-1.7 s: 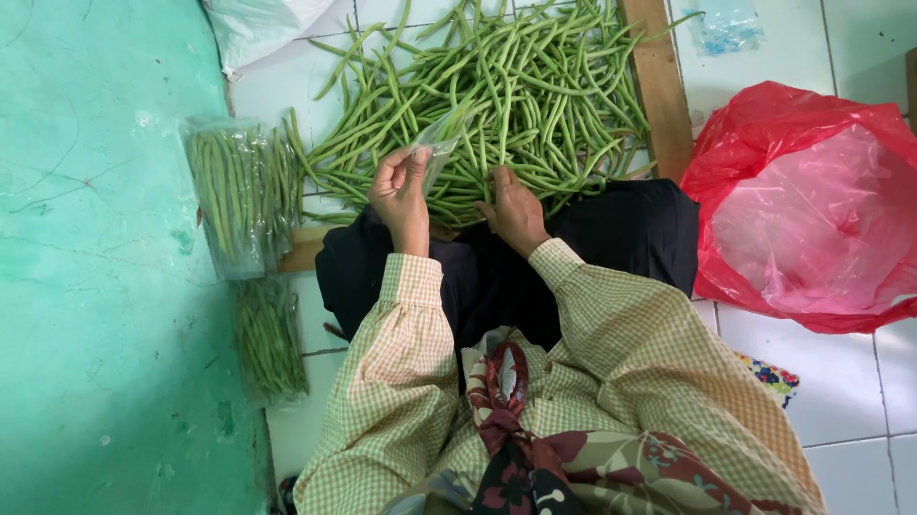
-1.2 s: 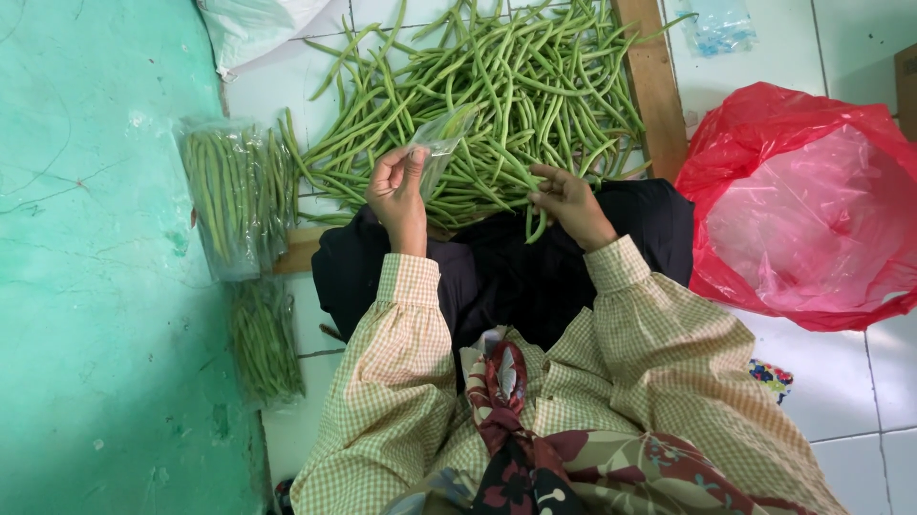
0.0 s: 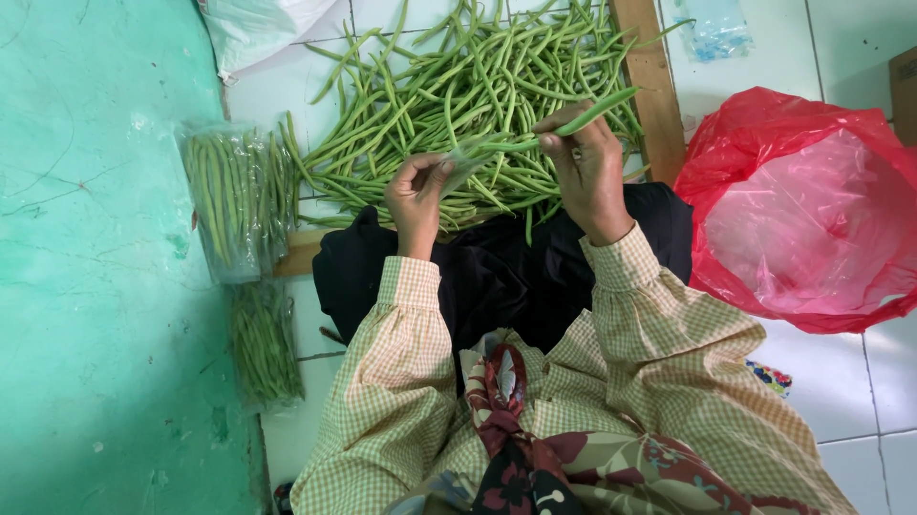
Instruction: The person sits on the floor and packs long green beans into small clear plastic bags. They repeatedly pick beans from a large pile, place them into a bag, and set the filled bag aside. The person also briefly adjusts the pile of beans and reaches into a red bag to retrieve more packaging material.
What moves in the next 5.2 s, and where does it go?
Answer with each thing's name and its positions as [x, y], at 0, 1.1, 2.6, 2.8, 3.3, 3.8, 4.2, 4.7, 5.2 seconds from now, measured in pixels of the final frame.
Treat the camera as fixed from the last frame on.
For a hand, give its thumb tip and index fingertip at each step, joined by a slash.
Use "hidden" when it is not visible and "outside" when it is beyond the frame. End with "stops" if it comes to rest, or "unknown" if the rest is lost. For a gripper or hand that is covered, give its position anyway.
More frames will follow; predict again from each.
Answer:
clear plastic bag of green beans: [467, 159] [473, 164] [448, 175] [500, 168] [583, 237] [544, 248] [526, 246] [487, 178] [403, 131]
long green bean: [559, 133] [515, 186] hidden hidden hidden hidden hidden hidden hidden
left hand: [450, 157]/[447, 156] [452, 158]/[448, 155] [432, 174]/[430, 177] [506, 206]/[497, 206] [552, 310]/[545, 278] [555, 326]/[534, 283] [538, 307]/[522, 273] [514, 242]/[484, 210] [442, 180]/[414, 159]
right hand: [549, 127]/[537, 124] [497, 180]/[501, 175] [461, 237]/[493, 168] [479, 239]/[497, 183] [595, 258]/[540, 250] [563, 275]/[561, 279] [567, 263]/[552, 255] [553, 209]/[550, 193] [550, 192]/[545, 176]

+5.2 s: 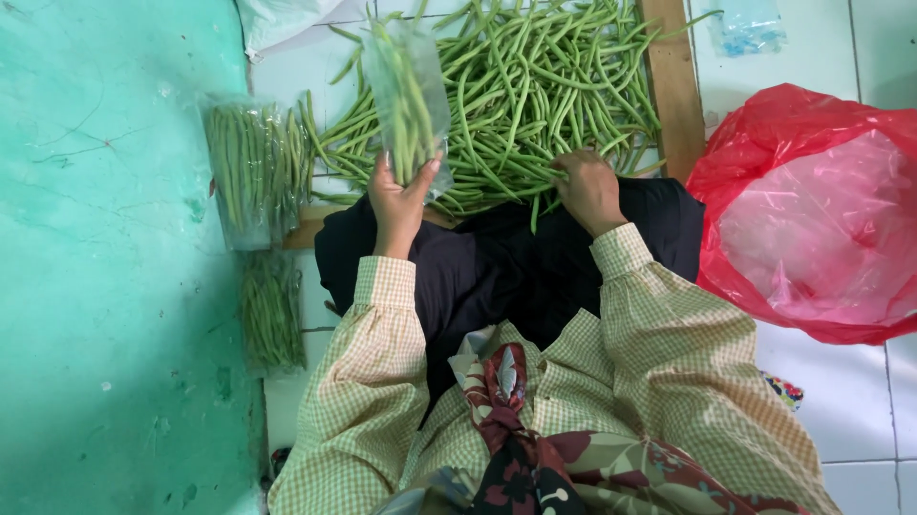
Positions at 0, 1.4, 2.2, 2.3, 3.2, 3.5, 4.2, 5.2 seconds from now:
clear plastic bag of green beans: [407, 109] [410, 118] [456, 126] [463, 128] [486, 153] [493, 157] [481, 156] [486, 162]
long green bean: hidden [633, 139] [679, 79] [680, 62] [593, 97] [550, 120] [514, 150] [504, 177]
left hand: [443, 159]/[416, 138] [431, 146]/[424, 122] [448, 170]/[449, 148] [451, 174]/[451, 146] [466, 190]/[458, 153] [471, 193]/[462, 159] [465, 186]/[457, 162] [461, 183]/[453, 168]
right hand: [557, 182]/[552, 166] [678, 124]/[686, 122] [785, 77]/[767, 86] [789, 53]/[772, 63] [676, 51]/[667, 62] [600, 73]/[605, 78] [533, 121]/[556, 129] [514, 172]/[532, 165]

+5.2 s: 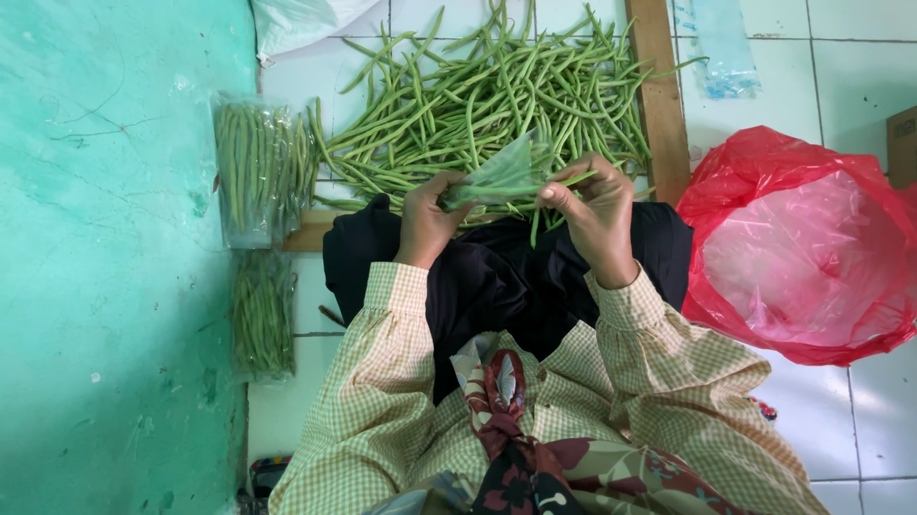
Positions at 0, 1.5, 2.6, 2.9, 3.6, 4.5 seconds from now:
clear plastic bag of green beans: [503, 176] [549, 180] [596, 216] [612, 202] [602, 212] [587, 181]
long green bean: [526, 189] [497, 132] [588, 216] [587, 183] [586, 192] [601, 154]
left hand: [477, 194]/[471, 179] [559, 185]/[529, 106] [662, 144]/[703, 126] [593, 139]/[635, 62] [593, 174]/[590, 113] [592, 215]/[574, 210]
right hand: [537, 185]/[552, 180] [521, 257]/[517, 242] [597, 276]/[568, 258] [609, 274]/[579, 268] [576, 271]/[569, 234] [592, 240]/[590, 224]

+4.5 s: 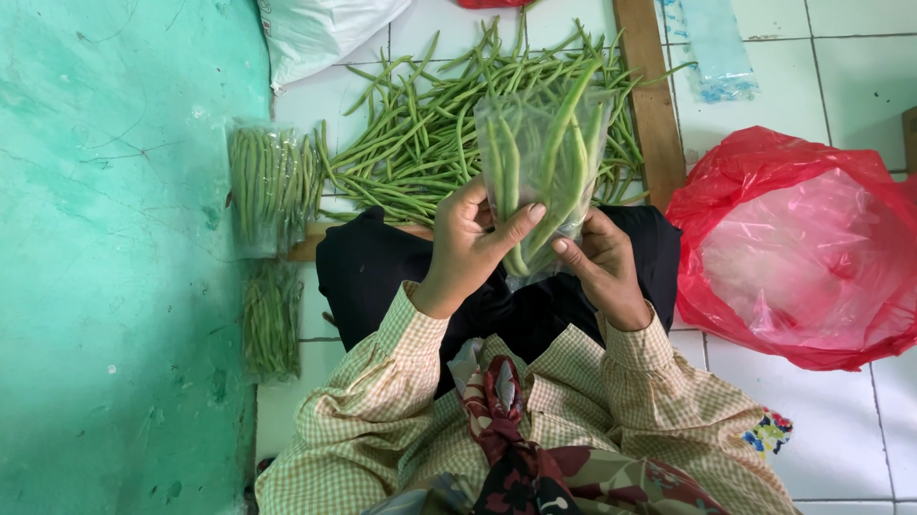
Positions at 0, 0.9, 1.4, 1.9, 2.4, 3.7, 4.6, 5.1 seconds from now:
clear plastic bag of green beans: [540, 180] [554, 155] [531, 162] [565, 153] [565, 172] [572, 235] [542, 209] [471, 174]
long green bean: [552, 154] [555, 120] [521, 123] [559, 125] [565, 153] [574, 209] hidden hidden
left hand: [538, 211]/[524, 207] [532, 231]/[531, 215] [529, 234]/[519, 222] [546, 259]/[535, 233] [523, 235]/[515, 239] [540, 273]/[538, 256] [507, 240]/[524, 221] [469, 182]/[470, 168]
right hand: [556, 239]/[553, 223] [579, 217]/[566, 202] [547, 239]/[556, 199] [566, 231]/[581, 209] [556, 237]/[562, 212] [651, 141]/[639, 127] [633, 144]/[619, 126] [501, 218]/[501, 204]

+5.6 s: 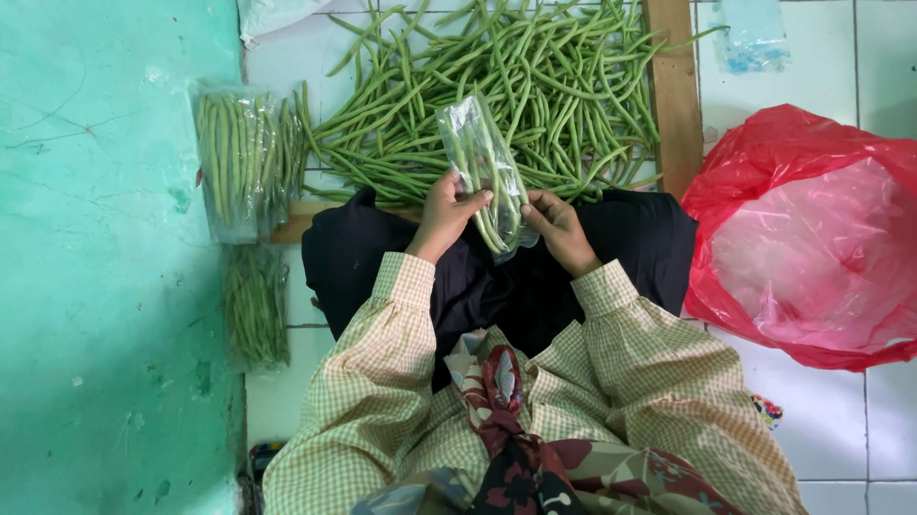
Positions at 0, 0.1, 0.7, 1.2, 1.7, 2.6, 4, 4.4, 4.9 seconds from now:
clear plastic bag of green beans: [486, 177] [484, 174] [453, 165] [443, 165] [426, 181] [443, 216] [525, 280] [523, 289] [532, 262]
left hand: [509, 189]/[479, 166] [515, 183]/[475, 161] [482, 174]/[454, 143] [477, 183]/[463, 161] [487, 222]/[459, 178] [488, 255]/[463, 206] [518, 281]/[525, 283] [526, 274]/[540, 279] [528, 293]/[515, 280]
right hand: [518, 202]/[512, 195] [518, 203]/[513, 193] [505, 218]/[520, 205] [506, 215]/[504, 216] [488, 257]/[497, 260] [490, 292]/[499, 271] [598, 217]/[595, 203] [591, 208]/[597, 183] [544, 230]/[544, 230]

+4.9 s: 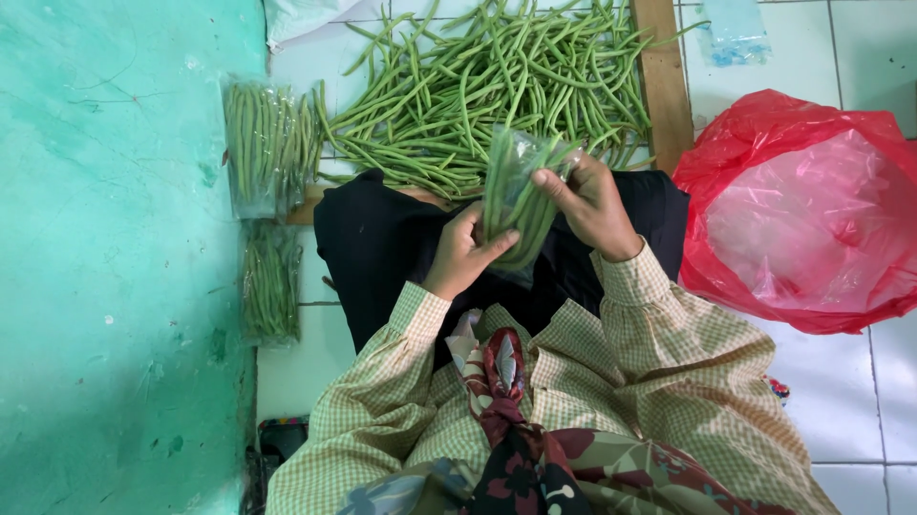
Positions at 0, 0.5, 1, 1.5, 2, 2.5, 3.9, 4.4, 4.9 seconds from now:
clear plastic bag of green beans: [523, 203] [535, 180] [531, 183] [532, 187] [533, 192] [539, 202] [522, 232] [537, 208] [514, 216]
left hand: [519, 232]/[509, 225] [491, 226]/[485, 219] [482, 226]/[474, 217] [493, 238]/[487, 223] [491, 245]/[486, 228] [510, 258]/[502, 240] [529, 259]/[527, 235] [507, 254]/[504, 254] [529, 259]/[522, 241]
right hand: [532, 168]/[533, 172] [572, 152]/[569, 158] [565, 152]/[564, 158] [574, 144]/[564, 144] [574, 137]/[559, 138] [578, 143]/[564, 134] [493, 185]/[495, 188] [548, 137]/[533, 137] [532, 165]/[525, 160]

